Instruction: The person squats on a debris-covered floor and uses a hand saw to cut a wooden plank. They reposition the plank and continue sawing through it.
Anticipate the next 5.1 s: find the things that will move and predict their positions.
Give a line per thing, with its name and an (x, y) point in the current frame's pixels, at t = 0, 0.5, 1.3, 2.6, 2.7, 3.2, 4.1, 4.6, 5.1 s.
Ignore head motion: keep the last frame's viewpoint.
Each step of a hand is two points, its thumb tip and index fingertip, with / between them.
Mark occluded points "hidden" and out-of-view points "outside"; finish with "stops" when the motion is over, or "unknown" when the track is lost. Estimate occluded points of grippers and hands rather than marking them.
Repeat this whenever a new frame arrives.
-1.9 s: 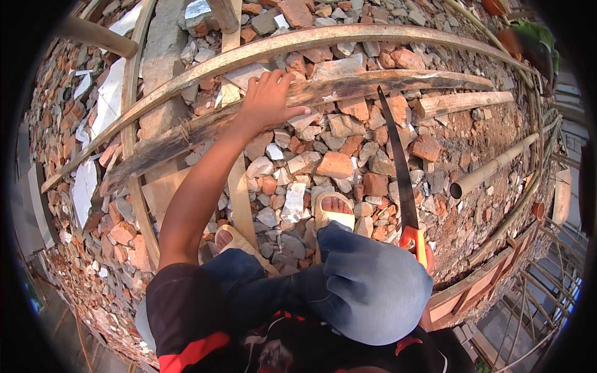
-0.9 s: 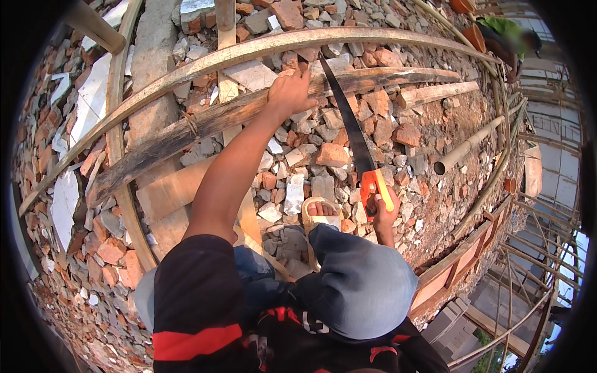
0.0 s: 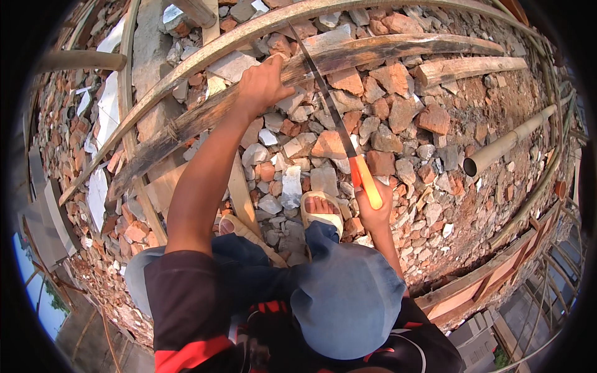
hand saw with orange handle: (340, 123) (350, 140) (339, 122) (346, 127) (340, 115) (340, 119) (332, 103) (352, 137) (357, 152)
dark weathered wooden plank: (275, 76) (280, 77) (282, 76) (282, 82) (282, 81) (280, 78) (282, 76) (277, 79) (285, 102)
left hand: (290, 90)/(275, 70) (291, 89)/(275, 70) (293, 88)/(278, 65) (294, 89)/(280, 67) (294, 88)/(280, 66) (291, 87)/(277, 65) (291, 88)/(277, 68) (291, 91)/(275, 68) (304, 115)/(288, 93)
right hand: (360, 197)/(360, 197) (367, 209)/(367, 209) (354, 188)/(354, 191) (363, 191)/(359, 187) (361, 185)/(357, 183) (352, 180)/(354, 177) (343, 162)/(343, 165) (376, 209)/(374, 213) (382, 230)/(381, 230)

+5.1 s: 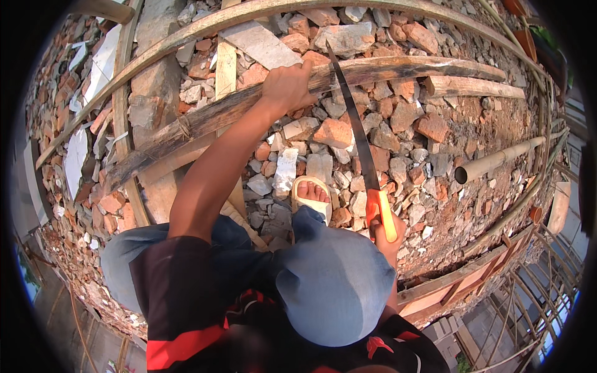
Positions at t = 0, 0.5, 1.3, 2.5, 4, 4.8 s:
hand saw with orange handle: (362, 145) (372, 136) (365, 127) (359, 132) (357, 122) (355, 139)
left hand: (315, 99)/(303, 74) (316, 91)/(308, 64) (304, 95)/(298, 69) (300, 94)/(291, 71) stops
right hand: (375, 224)/(374, 223) (388, 213)/(386, 217) (381, 200)/(379, 206) (370, 203)/(368, 202) (364, 183)/(363, 187) (362, 212)/(360, 209)

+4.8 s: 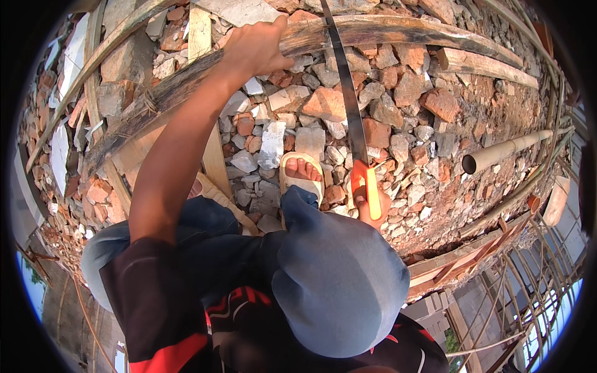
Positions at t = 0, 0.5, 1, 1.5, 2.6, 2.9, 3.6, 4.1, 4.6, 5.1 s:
hand saw with orange handle: (353, 112) (349, 91) (346, 76) (353, 110) (354, 77) (352, 84) (350, 89) (350, 107) (347, 88) (356, 107)
left hand: (285, 59)/(276, 30) (289, 61)/(276, 34) (196, 100)/(182, 70) (195, 98)/(182, 70) (207, 103)/(199, 54) (267, 68)/(250, 41) (263, 65)/(247, 43) (262, 63)/(248, 41) (261, 65)/(246, 44) (262, 60)/(245, 41)
right hand: (358, 196)/(356, 191) (352, 174)/(353, 172) (353, 155)/(354, 154) (362, 180)/(360, 180) (365, 156)/(363, 164) (357, 165)/(357, 170) (355, 167)/(352, 162) (357, 181)/(358, 183) (349, 159)/(350, 159) (367, 192)/(364, 192)

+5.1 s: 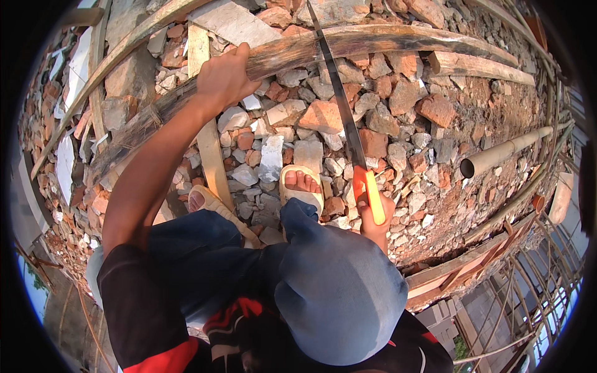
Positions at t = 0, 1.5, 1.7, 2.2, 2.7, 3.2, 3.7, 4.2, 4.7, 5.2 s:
hand saw with orange handle: (347, 117) (337, 109) (339, 116) (347, 136) (338, 111) (346, 144) (328, 108) (332, 131) (333, 107) (340, 131)
dark weathered wooden plank: (278, 55) (268, 54) (263, 58) (270, 52) (269, 53) stops
left hand: (254, 77)/(237, 60) (246, 76)/(232, 56) (246, 78)/(234, 54) (249, 76)/(233, 55) (249, 76)/(236, 54) (250, 75)/(232, 56) (247, 76)/(231, 58) (241, 77)/(225, 58) (245, 75)/(231, 57) (243, 79)/(231, 59)
right hand: (363, 200)/(360, 201) (343, 164)/(344, 165) (343, 172)/(342, 168) (353, 204)/(350, 190) (342, 169)/(343, 167) (355, 210)/(354, 208) (333, 163)/(335, 163) (344, 191)/(344, 189) (339, 166)/(340, 167) (349, 196)/(349, 195)

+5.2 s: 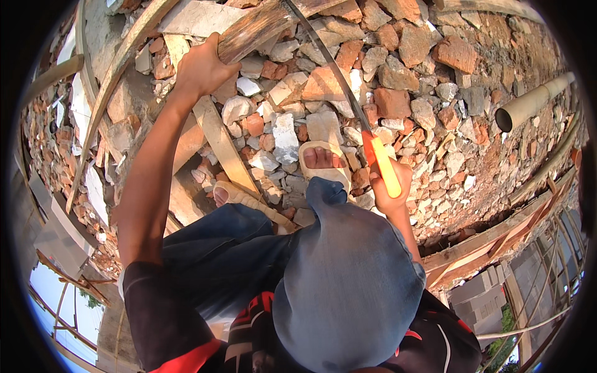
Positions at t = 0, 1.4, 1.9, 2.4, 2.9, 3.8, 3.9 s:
hand saw with orange handle: (350, 98) (338, 65) (344, 78) (353, 77) (333, 46) (331, 32) (339, 48)
dark weathered wooden plank: (252, 30) (264, 32) (258, 38) (251, 45) (222, 8) outside (250, 2)
left hand: (236, 65)/(219, 49) (244, 65)/(226, 49) (248, 67)/(228, 53) (239, 78)/(218, 58) (206, 44)/(185, 22) (237, 32)/(216, 14) (235, 32)/(215, 13)
right hand: (372, 170)/(373, 169) (359, 132)/(360, 135) (373, 164)/(376, 167) (382, 162)/(382, 161) (369, 133)/(369, 133) (368, 138)/(368, 132) (373, 149)/(373, 145)

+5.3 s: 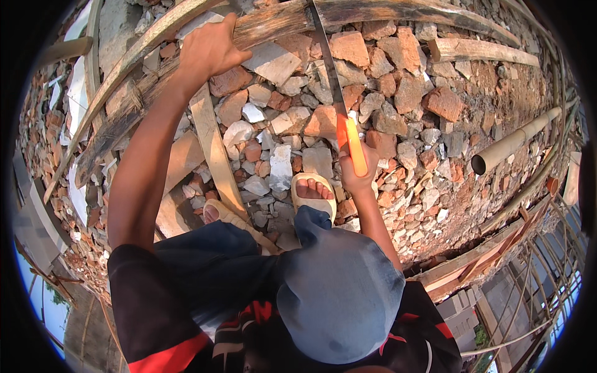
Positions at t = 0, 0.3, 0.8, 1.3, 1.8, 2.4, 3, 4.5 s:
hand saw with orange handle: (335, 86) (331, 74) (350, 110) (337, 76) (337, 92) (342, 99) (338, 102) (344, 103)
dark weathered wooden plank: (267, 23) (264, 23) (273, 28) (270, 24) (268, 23) (248, 33) (255, 25) (273, 24)
right hand: (346, 166)/(348, 165) (340, 154)/(342, 152) (357, 177)/(354, 173) (346, 155)/(346, 155) (347, 160)/(347, 162) (351, 174)/(350, 171) (351, 170)/(349, 166) (357, 173)/(358, 171)

